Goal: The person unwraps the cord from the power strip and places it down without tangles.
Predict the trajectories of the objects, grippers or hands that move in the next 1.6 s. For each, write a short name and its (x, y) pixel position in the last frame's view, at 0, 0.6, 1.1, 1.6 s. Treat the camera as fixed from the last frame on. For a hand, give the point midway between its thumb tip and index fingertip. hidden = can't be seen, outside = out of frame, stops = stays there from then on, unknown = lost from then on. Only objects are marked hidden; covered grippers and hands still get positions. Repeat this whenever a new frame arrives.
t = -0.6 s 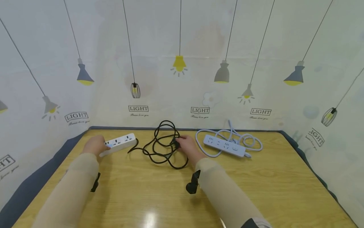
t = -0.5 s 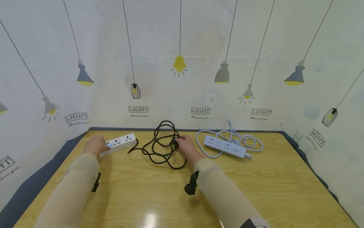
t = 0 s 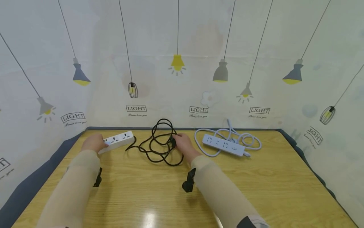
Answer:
left hand: (110, 145) (120, 136) (131, 134) (138, 137)
right hand: (176, 133) (178, 134) (181, 135) (188, 141)

